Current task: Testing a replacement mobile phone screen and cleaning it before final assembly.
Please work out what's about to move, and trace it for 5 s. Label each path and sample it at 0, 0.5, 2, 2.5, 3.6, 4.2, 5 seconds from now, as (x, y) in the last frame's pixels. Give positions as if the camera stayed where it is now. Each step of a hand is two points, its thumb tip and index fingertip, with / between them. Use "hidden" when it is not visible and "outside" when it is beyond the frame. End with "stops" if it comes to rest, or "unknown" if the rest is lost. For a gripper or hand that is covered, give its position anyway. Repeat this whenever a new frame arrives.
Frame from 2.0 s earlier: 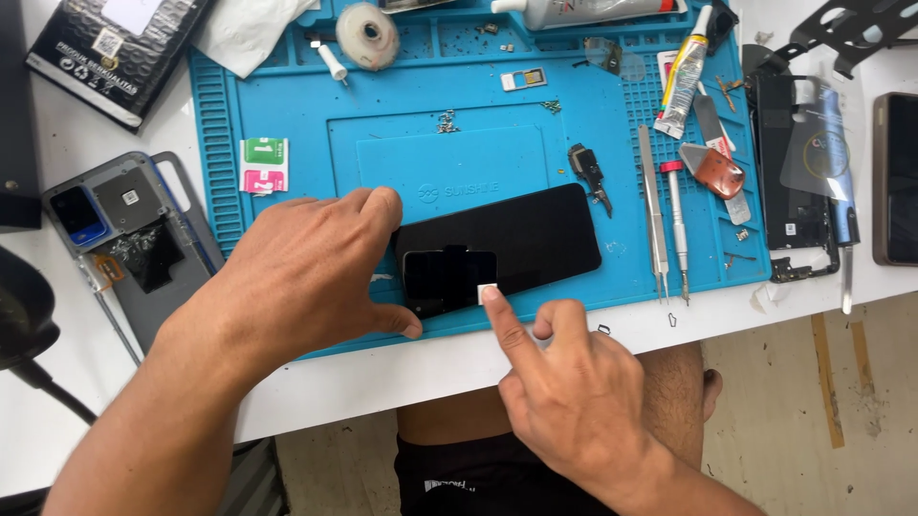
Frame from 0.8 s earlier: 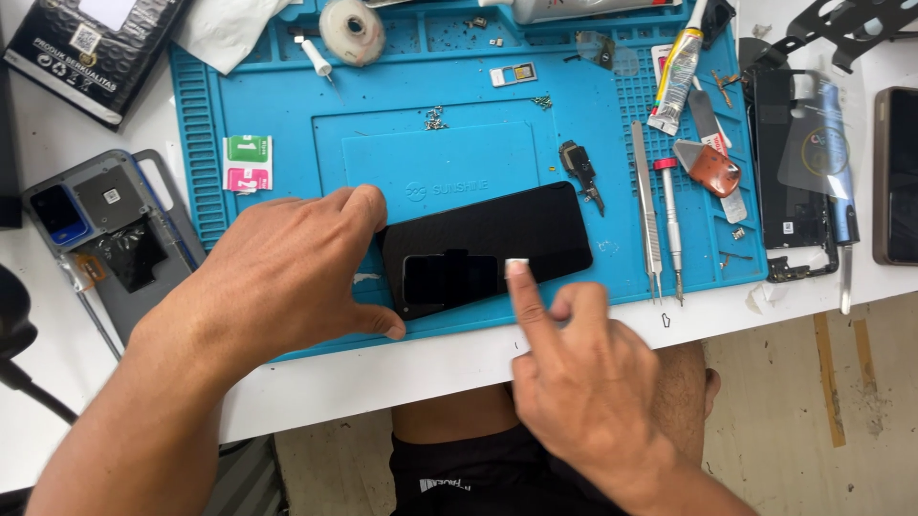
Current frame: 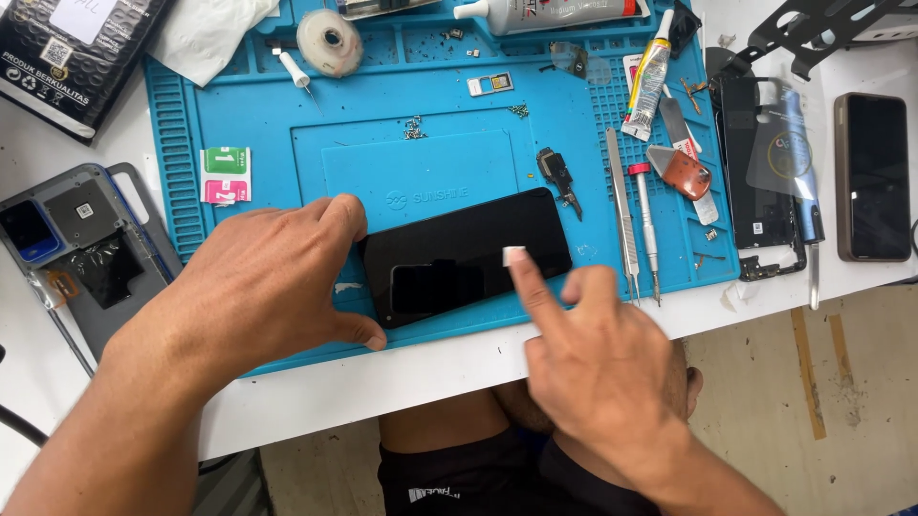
small white folded cleaning wipe: (512, 255) (563, 249) (563, 224) (517, 220) (533, 211) (548, 208) (374, 244)
right hand: (552, 327)/(511, 250) (599, 326)/(566, 246) (601, 302)/(566, 222) (552, 297)/(513, 218) (581, 287)/(539, 210) (585, 284)/(549, 208) (427, 313)/(374, 241)

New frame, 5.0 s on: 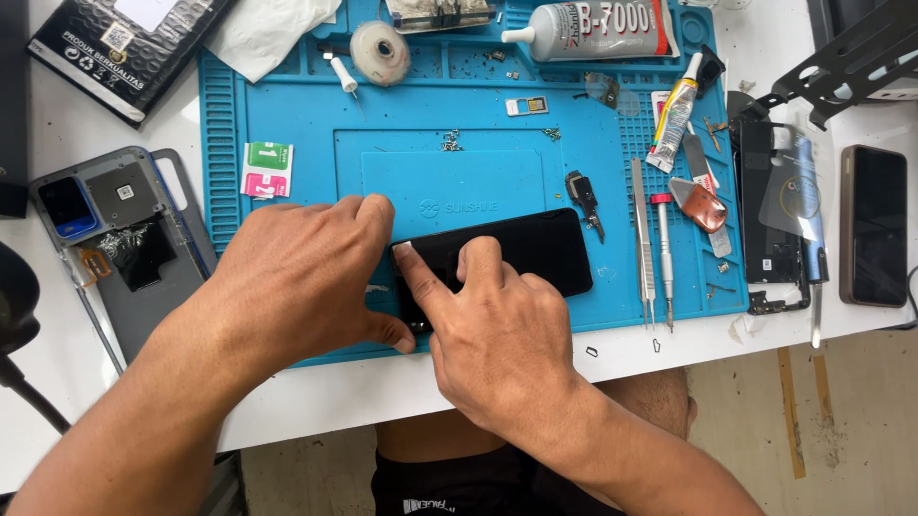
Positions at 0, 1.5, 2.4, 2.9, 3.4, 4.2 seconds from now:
small white folded cleaning wipe: (402, 248) (580, 255) (478, 304) (405, 315) (563, 280) (521, 299)
right hand: (446, 320)/(404, 245) (619, 331)/(584, 255) (518, 377)/(479, 302) (446, 392)/(402, 314) (595, 356)/(563, 277) (555, 372)/(522, 297)

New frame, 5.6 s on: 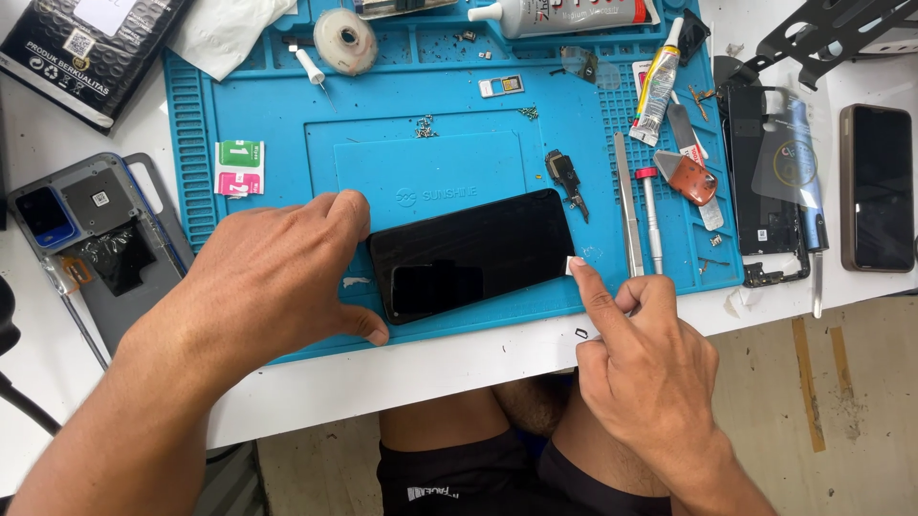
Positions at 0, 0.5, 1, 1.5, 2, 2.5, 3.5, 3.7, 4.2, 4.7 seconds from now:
small white folded cleaning wipe: (572, 265) (443, 279) (404, 290) (565, 246) (494, 249) (390, 277) (522, 234) (420, 255) (439, 241) (565, 215)
right hand: (610, 340)/(577, 263) (478, 353)/(446, 274) (451, 361)/(411, 282) (601, 322)/(571, 244) (529, 322)/(496, 244) (434, 354)/(390, 274) (557, 306)/(524, 233) (462, 328)/(423, 250) (482, 308)/(442, 235) (602, 288)/(571, 215)

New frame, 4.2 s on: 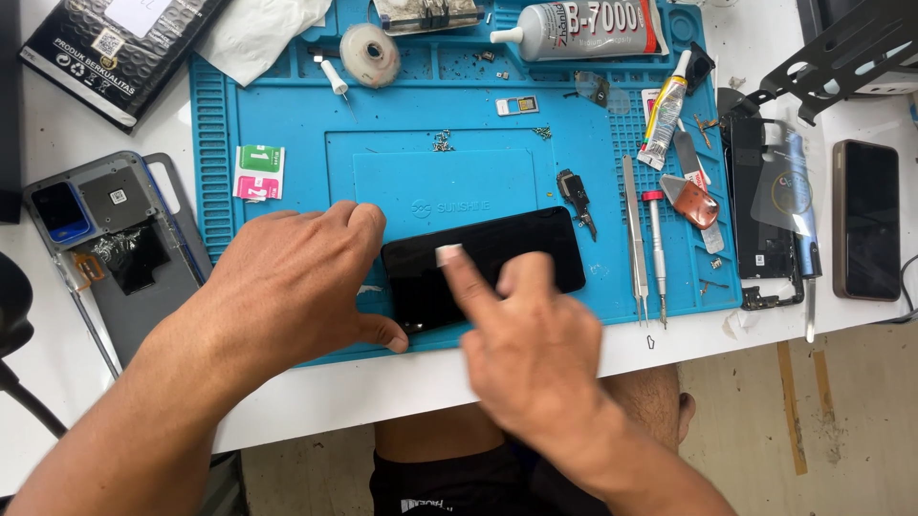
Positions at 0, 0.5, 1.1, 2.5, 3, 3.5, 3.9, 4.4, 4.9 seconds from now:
small white folded cleaning wipe: (448, 254) (570, 233) (414, 253) (561, 213) (570, 251) (575, 273) (577, 279) stops
green and pink wipe packet: (260, 172) (260, 172) (260, 172) (260, 172) (260, 172) (260, 172) (260, 172) (260, 172) (280, 167)
left hand: (401, 352)/(346, 266) (401, 351)/(343, 270) (400, 350)/(348, 265) (400, 350)/(340, 270) (398, 350)/(340, 270) (392, 348)/(348, 265) (394, 348)/(348, 266) (382, 299)/(309, 246) (289, 181)/(248, 181)
right hand: (486, 321)/(451, 248) (603, 306)/(575, 234) (450, 322)/(417, 248) (601, 287)/(568, 214) (621, 310)/(577, 251) (596, 279)/(580, 269) (595, 282)/(584, 272) (586, 289)/(585, 273) (586, 287)/(584, 275)

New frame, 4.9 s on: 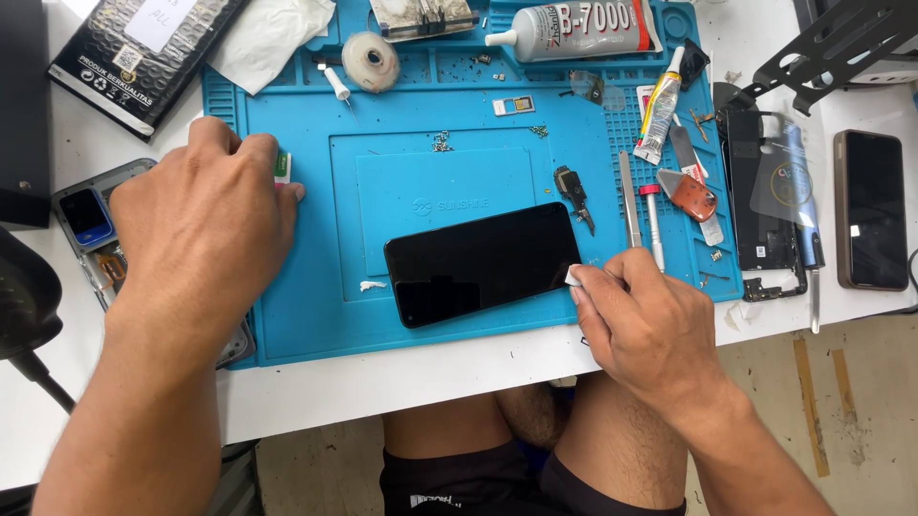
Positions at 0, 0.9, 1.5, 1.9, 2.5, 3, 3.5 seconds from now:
green and pink wipe packet: (283, 171) (272, 172) (284, 173) (430, 224) (454, 222) (461, 231) (506, 283)
small white dry wipe: hidden hidden hidden hidden hidden (523, 246) (566, 302)
left hand: (292, 184)/(253, 185) (285, 185)/(241, 154) (293, 183)/(256, 181) (436, 234)/(418, 219) (452, 226)/(433, 223) (461, 236)/(444, 237) (484, 291)/(482, 276)
right hand: (582, 281)/(580, 270) (755, 251)/(759, 235) (811, 216)/(811, 187) (530, 292)/(516, 262) (479, 249)/(474, 246) (539, 248)/(527, 265) (590, 305)/(581, 312)

